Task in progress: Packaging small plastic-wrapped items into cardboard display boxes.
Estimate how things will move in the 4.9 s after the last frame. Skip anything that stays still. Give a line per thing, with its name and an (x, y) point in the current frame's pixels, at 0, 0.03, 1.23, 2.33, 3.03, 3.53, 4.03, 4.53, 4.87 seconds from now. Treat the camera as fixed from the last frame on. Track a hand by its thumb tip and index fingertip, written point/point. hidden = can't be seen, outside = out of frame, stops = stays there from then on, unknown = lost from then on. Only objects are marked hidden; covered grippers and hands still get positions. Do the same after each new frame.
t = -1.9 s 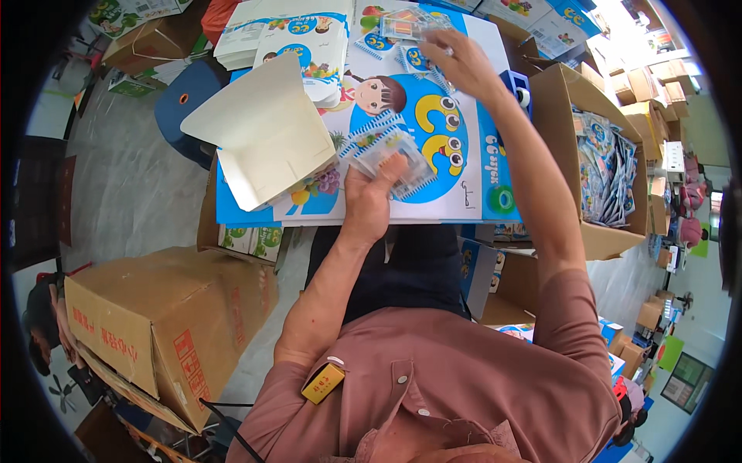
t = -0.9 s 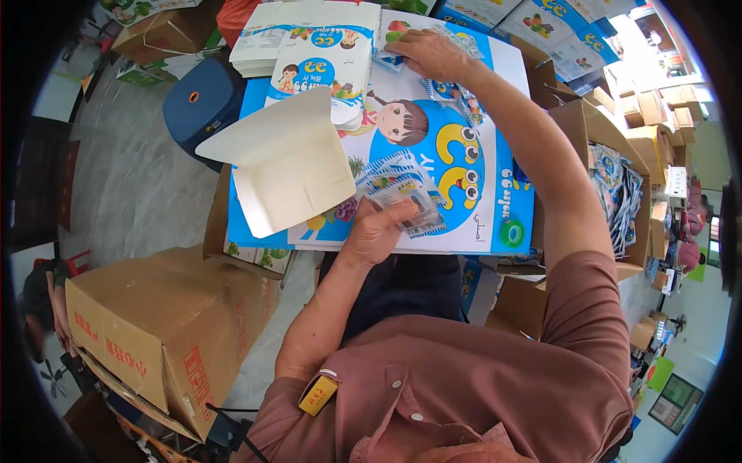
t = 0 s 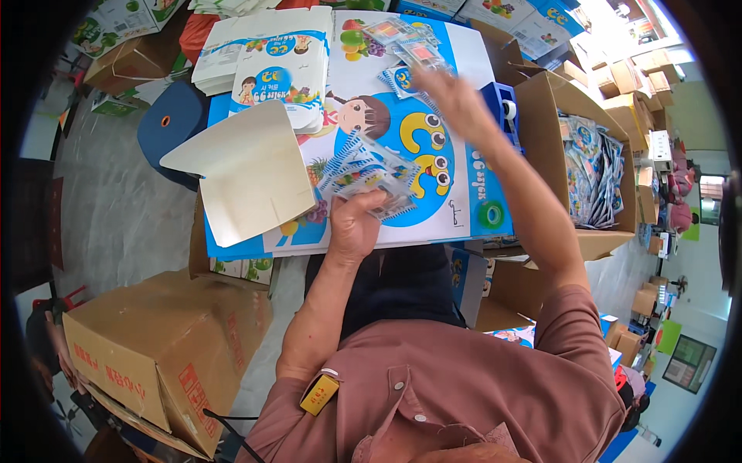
stack of blue-edged candy packets: (369, 174) (371, 174) (364, 181) (386, 161) (401, 171) (413, 178) (410, 172) (398, 175) (252, 185)
open white cardboard display box: (253, 185) (253, 185) (253, 185) (253, 185) (253, 185) (253, 185) (253, 185) (253, 185) (254, 168)
blue candy packet: hidden hidden (462, 108) (462, 108) (454, 97) (429, 132) hidden hidden hidden
clear candy packet: (422, 53) (424, 54) (389, 137) hidden hidden hidden hidden hidden hidden
left hand: (374, 198)/(373, 170) (377, 198)/(377, 169) (376, 205)/(376, 166) (400, 205)/(387, 157) (424, 203)/(379, 134) (421, 211)/(393, 145) (426, 219)/(379, 136) (426, 241)/(381, 166) (297, 198)/(279, 150)
right hand: (403, 98)/(408, 100) (414, 77)/(425, 83) (388, 152)/(390, 137) (406, 158)/(393, 140) (448, 97)/(462, 100) (424, 136)/(417, 124) (473, 150)/(407, 130) (479, 141)/(405, 127) (324, 169)/(305, 160)

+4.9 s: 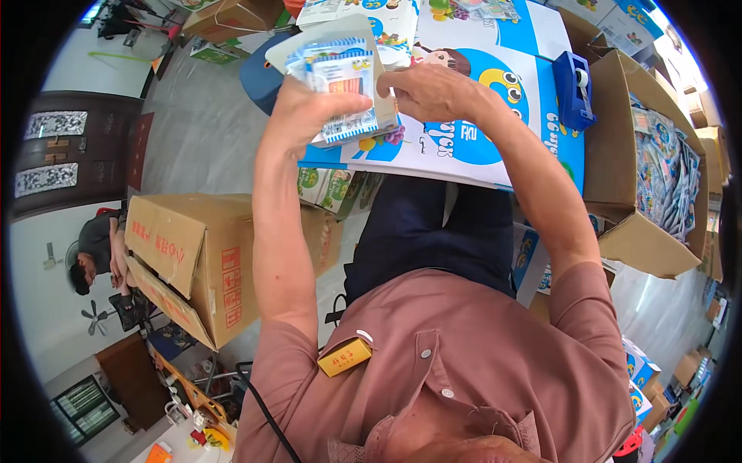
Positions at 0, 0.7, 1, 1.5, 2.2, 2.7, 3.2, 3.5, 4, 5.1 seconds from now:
stack of blue-edged candy packets: (336, 87) (356, 86) (355, 82) (347, 93) stops
large handful of candy packets: hidden hidden hidden hidden (656, 144) (656, 145) (666, 148) (693, 152) (626, 55) (491, 76)
left hand: (371, 96)/(362, 64) (362, 100)/(337, 78) (361, 98)/(358, 93) (383, 103)/(375, 89) (461, 149)/(460, 140) (459, 150)/(459, 143) (470, 145)/(468, 139) (471, 143)/(469, 136) (476, 117)/(448, 83) (493, 109)/(470, 63)
right hand: (404, 99)/(389, 91) (398, 108)/(374, 104) (397, 108)/(367, 100) (649, 152)/(668, 117) (650, 157)/(665, 132) (647, 147)/(659, 131) (678, 163)/(688, 147) (703, 164)/(712, 147) (622, 26)/(625, 7) (660, 174)/(672, 145)

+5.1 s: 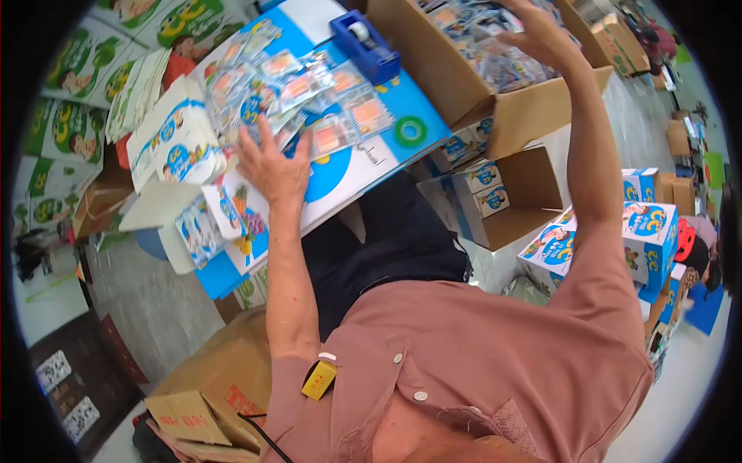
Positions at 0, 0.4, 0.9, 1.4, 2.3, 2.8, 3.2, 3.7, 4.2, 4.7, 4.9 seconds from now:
small handful of candy packets: hidden (467, 59) outside (252, 44) hidden hidden hidden hidden hidden hidden hidden
small stack of clear candy packets: hidden hidden hidden hidden (267, 90) (275, 161) (301, 195) (282, 190) (269, 191) (248, 183) (264, 178)
clear candy packet: hidden hidden hidden hidden hidden (248, 102) (248, 102) (248, 102) (253, 102) (245, 158) hidden
left hand: (308, 135)/(261, 118) (288, 147)/(256, 128) (292, 141)/(264, 123) (303, 130)/(263, 117) (270, 136)/(247, 134) (262, 168)/(261, 157) (290, 192)/(279, 183) (264, 189)/(271, 176) (254, 191)/(260, 172) (246, 185)/(248, 163) (263, 178)/(253, 164)
right hand: (496, 36)/(486, 0) (488, 73)/(467, 45) outside (300, 43)/(277, 31) (297, 77)/(292, 75) (308, 150)/(297, 138) (317, 198)/(307, 189) (305, 78)/(315, 56) (266, 87)/(284, 73) (261, 156)/(267, 140) (267, 134)/(264, 119)

